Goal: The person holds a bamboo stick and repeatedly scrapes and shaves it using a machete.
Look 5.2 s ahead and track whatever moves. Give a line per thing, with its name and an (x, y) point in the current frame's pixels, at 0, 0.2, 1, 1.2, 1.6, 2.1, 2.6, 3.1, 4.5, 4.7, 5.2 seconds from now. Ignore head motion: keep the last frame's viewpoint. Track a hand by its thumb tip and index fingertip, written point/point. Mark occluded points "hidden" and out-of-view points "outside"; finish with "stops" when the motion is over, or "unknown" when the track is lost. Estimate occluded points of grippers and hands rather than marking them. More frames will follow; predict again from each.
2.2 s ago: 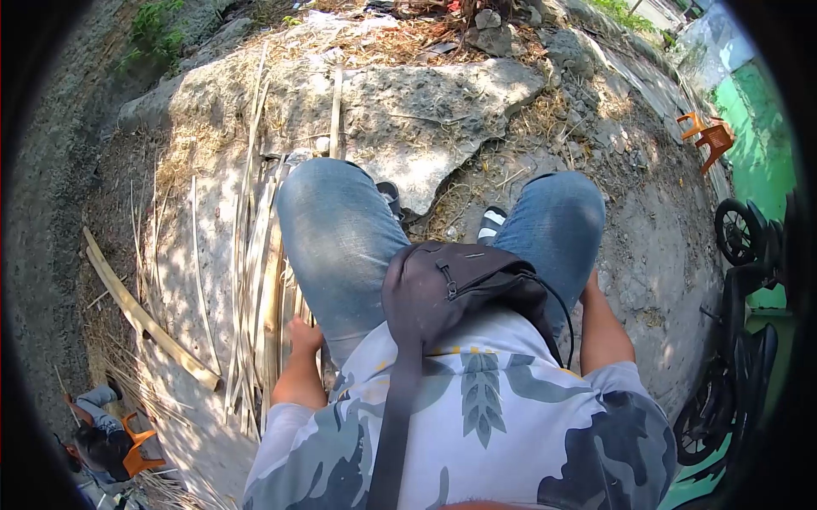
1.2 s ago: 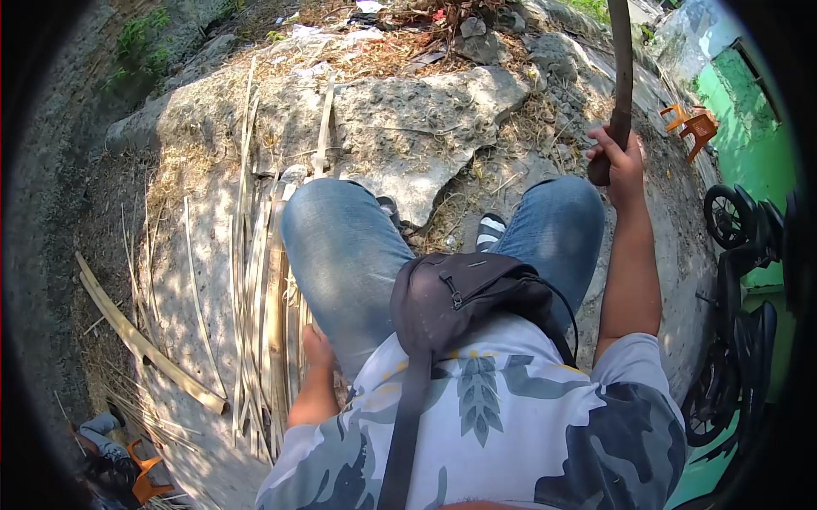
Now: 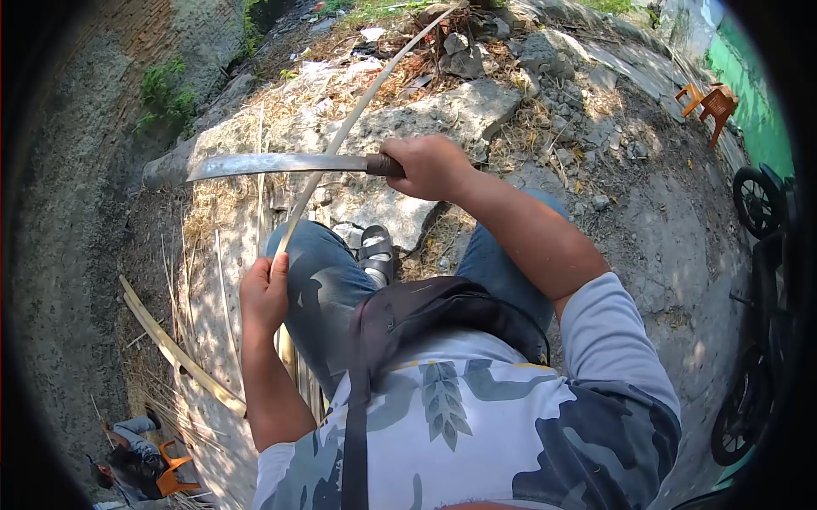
machete with dark handle: (304, 163) (337, 143) (349, 117) (344, 135) (323, 162) (378, 126) (340, 186) (331, 112) (351, 119) stops
long thin bamboo strip: (340, 138) (355, 136) (384, 125) (396, 131) (368, 145) (381, 157) (368, 151) (396, 156) (390, 186) stops
left hand: (281, 256)/(278, 278) (285, 266)/(281, 288) (287, 203)/(290, 223) (290, 215)/(293, 236) (282, 265)/(288, 283) (278, 307)/(285, 320) (287, 299)/(283, 311) (297, 308)/(293, 323) unknown
right hand: (392, 179)/(391, 158) (417, 161)/(421, 145) (424, 149)/(427, 135) (423, 152)/(424, 141) (409, 168)/(410, 155) (453, 160)/(456, 147) (419, 180)/(419, 168) (389, 181)/(393, 168) (393, 187)/(391, 174) stops

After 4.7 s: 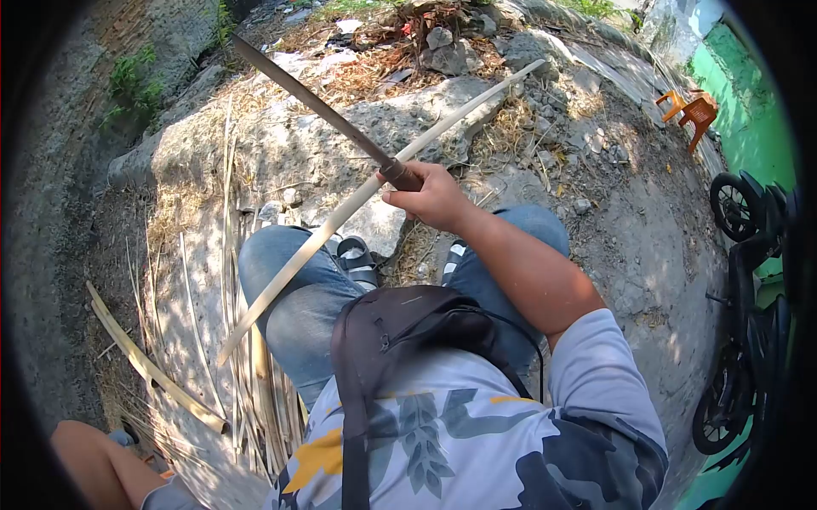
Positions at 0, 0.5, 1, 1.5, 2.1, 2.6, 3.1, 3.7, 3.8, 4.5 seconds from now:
machete with dark handle: (332, 116) (335, 118) (331, 120) (325, 121) (300, 159) (314, 189) (338, 146) (321, 180) (319, 204) (311, 191)
long thin bamboo strip: (366, 190) (372, 185) (377, 180) (392, 165) (393, 161) (323, 163) (344, 164) (339, 153) (342, 162) (332, 148)
right hand: (383, 197)/(378, 182) (384, 197)/(379, 181) (384, 197)/(379, 180) (388, 199)/(384, 181) (388, 208)/(379, 180) (402, 200)/(404, 186) (413, 184)/(418, 172) (409, 174)/(406, 166) (405, 183)/(402, 176) (405, 185)/(404, 173)

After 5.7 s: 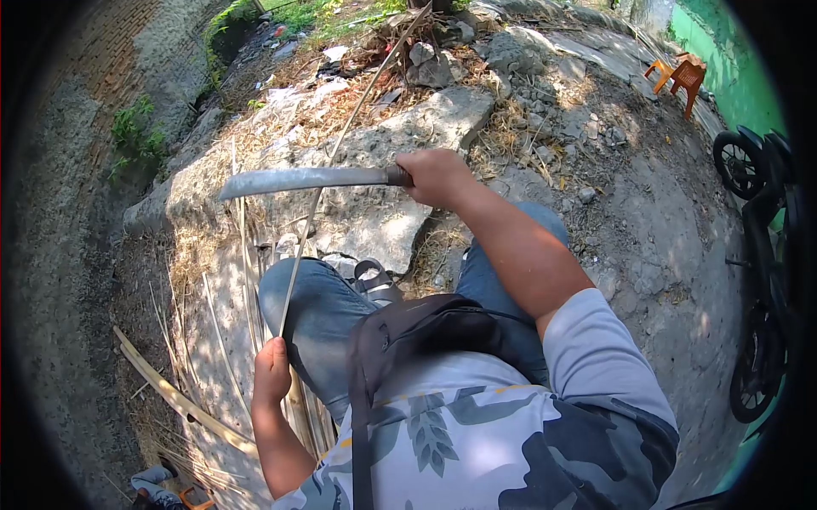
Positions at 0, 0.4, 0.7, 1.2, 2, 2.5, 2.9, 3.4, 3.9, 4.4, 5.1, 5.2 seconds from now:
machete with dark handle: (322, 177) (321, 228) (346, 124) (329, 242) (342, 149) (330, 227) (343, 156) (356, 123) (329, 224) (339, 164) (357, 126) (344, 152)
long thin bamboo strip: (327, 168) (333, 166) (333, 163) (349, 206) (338, 188) (341, 185) (342, 177) stops
left hand: (278, 337)/(288, 356) (278, 335)/(289, 356) (277, 336)/(290, 355) (280, 375)/(288, 397) (287, 370)/(298, 390) (286, 366)/(298, 387) (287, 360)/(299, 381) stops
right hand: (408, 187)/(409, 176) (403, 208)/(401, 197) (419, 172)/(421, 162) (408, 209)/(406, 200) (428, 177)/(429, 167) (416, 198)/(414, 189) (431, 177)/(430, 167) (438, 162)/(439, 153) (417, 196)/(415, 188) (425, 179)/(427, 170) (433, 166)/(436, 155) (428, 176)/(428, 165)

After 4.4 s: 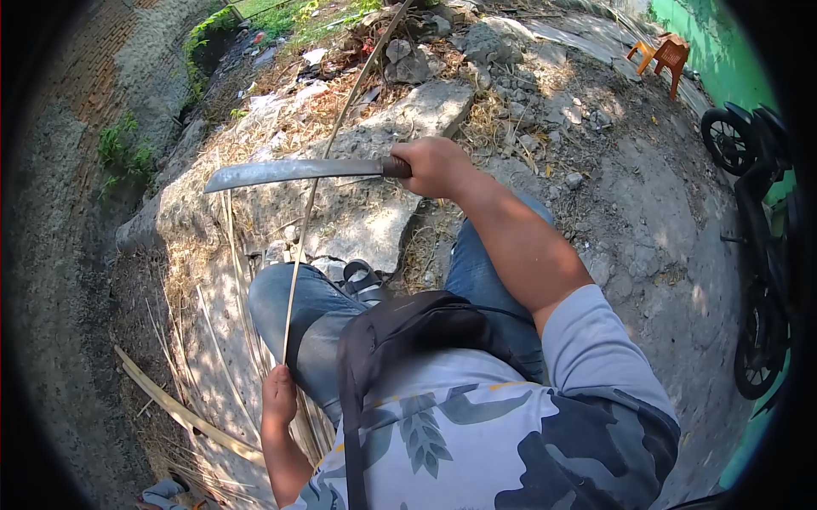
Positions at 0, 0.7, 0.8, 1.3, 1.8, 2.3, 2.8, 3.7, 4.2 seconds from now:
machete with dark handle: (314, 168) (329, 129) (319, 156) (311, 187) (308, 206) (310, 170) (305, 233) (305, 226) (283, 197)
right hand: (402, 177)/(403, 168) (409, 163)/(412, 152) (404, 173)/(404, 163) (402, 185)/(399, 175) (394, 195)/(391, 187) (401, 181)/(398, 171) (389, 206)/(384, 196) (390, 205)/(386, 196) (376, 206)/(374, 197)

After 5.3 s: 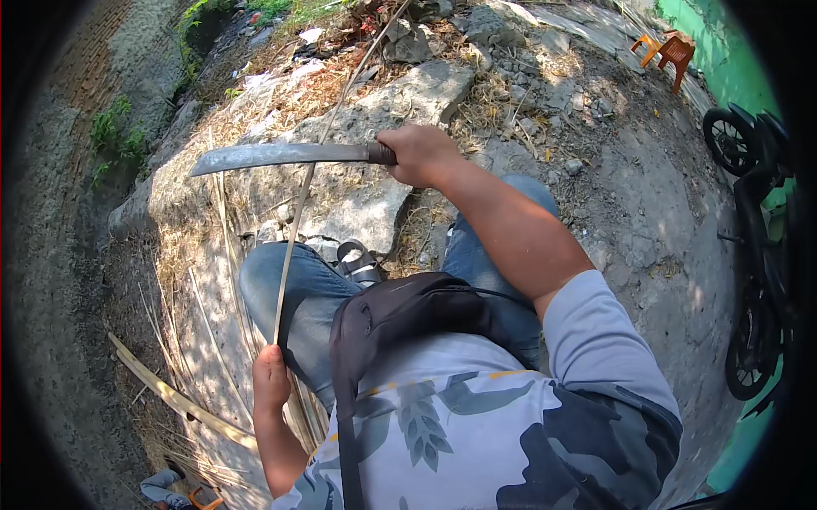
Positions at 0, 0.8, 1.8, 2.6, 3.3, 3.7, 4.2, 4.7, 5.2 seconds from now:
machete with dark handle: (299, 153) (300, 174) (303, 237) (300, 233) (300, 238) (312, 127) (314, 117) (300, 239) (320, 108)
right hand: (391, 164)/(390, 152) (394, 168)/(388, 160) (385, 188)/(377, 181) (382, 182)/(377, 175) (381, 185)/(374, 180) (400, 152)/(397, 141) (400, 152)/(399, 139) (384, 193)/(377, 184) (401, 145)/(402, 135)

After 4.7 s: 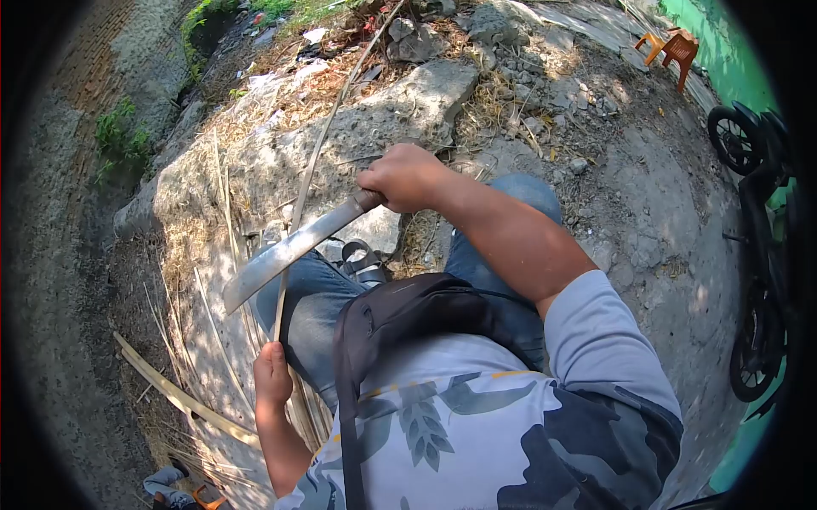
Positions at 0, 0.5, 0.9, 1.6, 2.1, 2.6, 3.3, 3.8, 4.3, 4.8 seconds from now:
machete with dark handle: (304, 240) (322, 109) (304, 242) (300, 221) (326, 109) (304, 223) (300, 224) (306, 221) (306, 187) (307, 212)
right hand: (388, 193)/(380, 185) (404, 145)/(405, 135) (384, 191)/(378, 183) (390, 188)/(380, 178) (401, 147)/(406, 136) (392, 191)/(383, 182) (395, 185)/(386, 178) (398, 183)/(388, 176) (403, 176)/(394, 166) (398, 182)/(390, 173)

